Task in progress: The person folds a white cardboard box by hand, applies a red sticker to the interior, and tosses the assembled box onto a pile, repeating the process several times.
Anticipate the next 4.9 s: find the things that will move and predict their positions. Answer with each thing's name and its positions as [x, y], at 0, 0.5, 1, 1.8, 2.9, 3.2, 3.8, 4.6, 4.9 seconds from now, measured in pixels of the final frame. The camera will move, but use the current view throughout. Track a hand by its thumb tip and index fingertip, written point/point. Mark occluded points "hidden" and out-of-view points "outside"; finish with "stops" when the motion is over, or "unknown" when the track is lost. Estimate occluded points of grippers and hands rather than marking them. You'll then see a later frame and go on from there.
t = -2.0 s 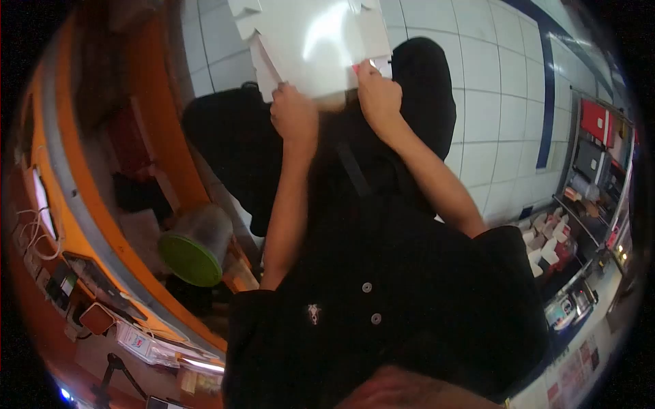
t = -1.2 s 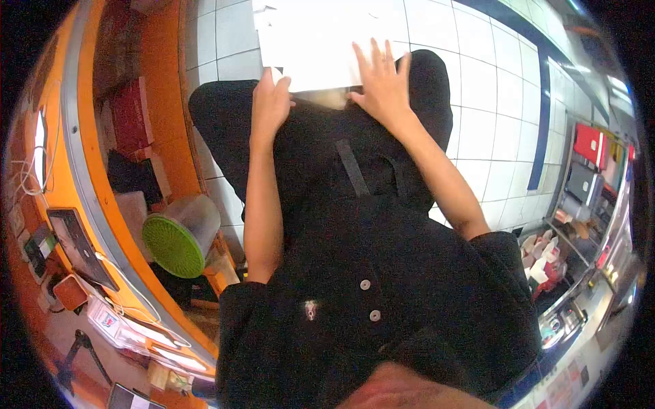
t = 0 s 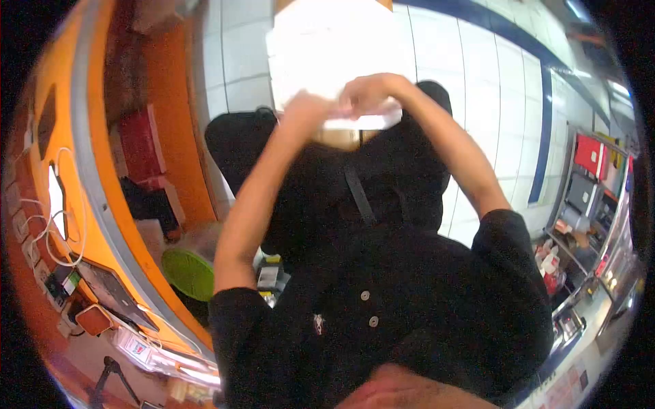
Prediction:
stack of flat white box blanks: [336, 63] [334, 72] [334, 77] [336, 89] stops
white and red cardboard box: hidden hidden hidden hidden hidden [341, 80] [341, 80] [335, 82] [322, 63]
left hand: [325, 116]/[330, 112] [318, 144]/[336, 128] [347, 130]/[330, 98] [350, 129]/[332, 98] [340, 123]/[316, 100] [300, 122]/[269, 115] [308, 124]/[279, 109] [279, 116]/[277, 108] [278, 118]/[272, 106]
right hand: [347, 120]/[349, 115] [318, 51]/[315, 15] [318, 42]/[313, 28] [323, 60]/[321, 52] [348, 67]/[353, 36] [381, 106]/[402, 93] [379, 119]/[401, 106] [379, 115]/[401, 102] [385, 101]/[392, 88]

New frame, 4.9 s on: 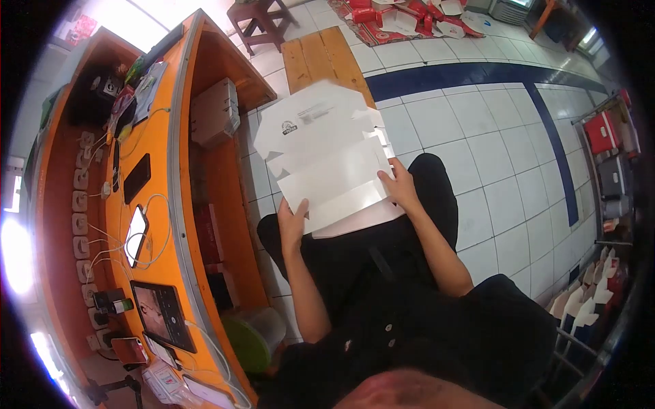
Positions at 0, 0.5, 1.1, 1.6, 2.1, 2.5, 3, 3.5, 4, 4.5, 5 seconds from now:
white and red cardboard box: [327, 156] [336, 170] [337, 167] [332, 163] [330, 168] [328, 168] [332, 168] [329, 163] [315, 158] [334, 151] [346, 165]
left hand: [305, 199]/[301, 193] [318, 206]/[312, 194] [328, 206]/[320, 186] [357, 166]/[359, 166] [362, 172]/[365, 174] [364, 176]/[366, 177] [288, 191]/[287, 192] [318, 186]/[317, 183] [315, 177]/[314, 178] [337, 180]/[330, 180] [314, 181]/[316, 188]
right hand: [379, 173]/[384, 163] [387, 182]/[385, 164] [373, 191]/[368, 180] [383, 195]/[392, 174] [380, 190]/[378, 184] [375, 187]/[374, 182] [380, 179]/[381, 177] [383, 175]/[384, 164] [348, 208]/[351, 204] [349, 198]/[354, 195] [345, 204]/[347, 199]

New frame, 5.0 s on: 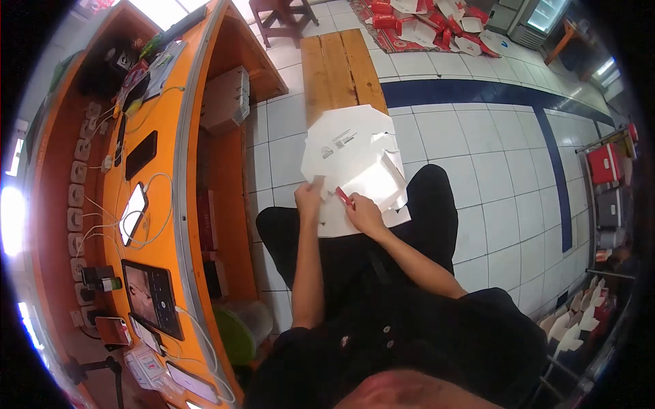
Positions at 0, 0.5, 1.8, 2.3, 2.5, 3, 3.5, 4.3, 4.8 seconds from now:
white and red cardboard box: [353, 167] [355, 169] [346, 185] [339, 192] [343, 185] [345, 185] [405, 20] hidden hidden
white and red cardboard box: hidden hidden hidden hidden hidden hidden [357, 173] [357, 170] [346, 164]
left hand: [319, 179]/[321, 186] [336, 192]/[330, 187] [374, 190]/[369, 193] [369, 182]/[372, 186] [349, 189]/[343, 181] [329, 225]/[327, 224] [284, 216]/[270, 206] [327, 208]/[310, 198] [307, 190]/[306, 188]
right hand: [348, 205]/[350, 201] [345, 203]/[345, 196] [379, 175]/[381, 177] [370, 181]/[376, 184] [377, 184]/[385, 176] [377, 211]/[383, 210] [420, 26]/[421, 14] [388, 195]/[404, 183] [390, 186]/[401, 178]

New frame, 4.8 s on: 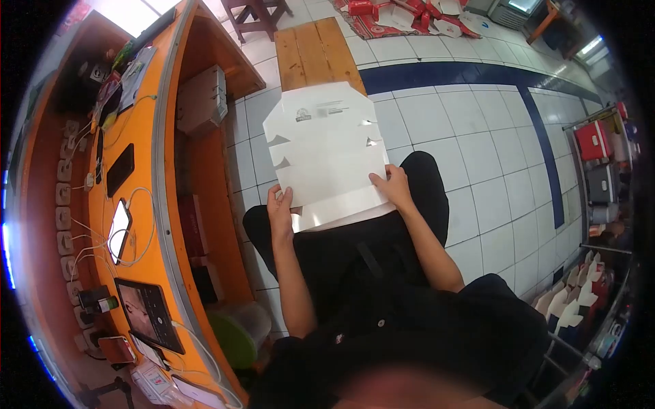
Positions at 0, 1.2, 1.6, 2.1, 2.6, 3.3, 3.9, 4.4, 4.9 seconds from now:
white and red cardboard box: [327, 157] [325, 161] [323, 155] [329, 157] [321, 159] [315, 148] [326, 146] [335, 157] [347, 161]
left hand: [290, 187]/[288, 185] [355, 167]/[351, 168] [352, 166]/[355, 166] [362, 178]/[361, 169] [300, 175]/[308, 178] [312, 169]/[311, 169] [328, 176]/[327, 172] [303, 168]/[309, 172] [319, 181]/[318, 180]
right hand: [374, 176]/[385, 166] [377, 189]/[367, 169] [375, 183]/[373, 174] [367, 178]/[368, 174] [377, 171]/[377, 163] [338, 211]/[339, 202] [345, 193]/[348, 190] [335, 197]/[338, 194] [333, 196]/[334, 189]

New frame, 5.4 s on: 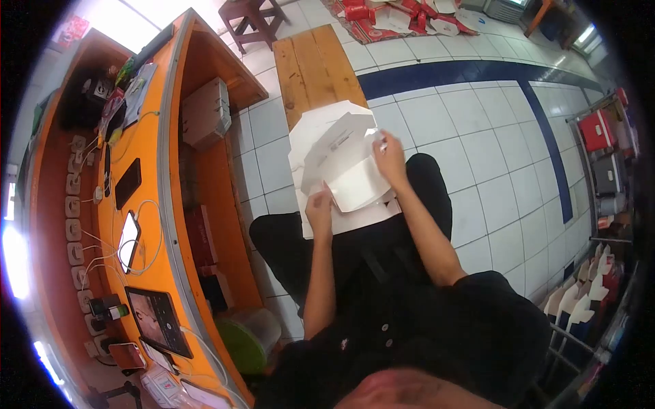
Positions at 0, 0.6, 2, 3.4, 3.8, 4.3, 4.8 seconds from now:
white and red cardboard box: [348, 166] [328, 175] [318, 188] hidden hidden hidden hidden
left hand: [326, 190]/[326, 194] [331, 196]/[320, 202] [311, 233]/[307, 224] [311, 207]/[296, 202] [320, 207]/[300, 198] [303, 199]/[299, 194] [315, 203]/[300, 195]
right hand: [375, 141]/[381, 131] [363, 152]/[362, 151] [360, 217]/[360, 202] [379, 174]/[394, 156] [378, 185]/[396, 165] [384, 172]/[391, 160] [387, 165]/[394, 157]

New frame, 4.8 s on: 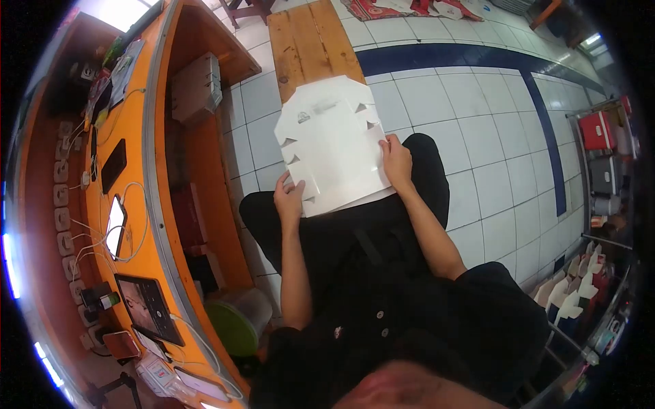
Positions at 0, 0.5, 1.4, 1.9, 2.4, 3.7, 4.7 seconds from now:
left hand: [304, 183]/[289, 174] [315, 186]/[291, 175] [312, 185]/[289, 175] [309, 185]/[288, 175] [311, 185]/[290, 175] [308, 189]/[292, 175] [348, 154]/[350, 157]
right hand: [380, 145]/[387, 137] [370, 161]/[382, 140] [374, 160]/[382, 139] [368, 151]/[377, 134] [371, 151]/[376, 138] [379, 160]/[371, 138] [380, 170]/[380, 145]

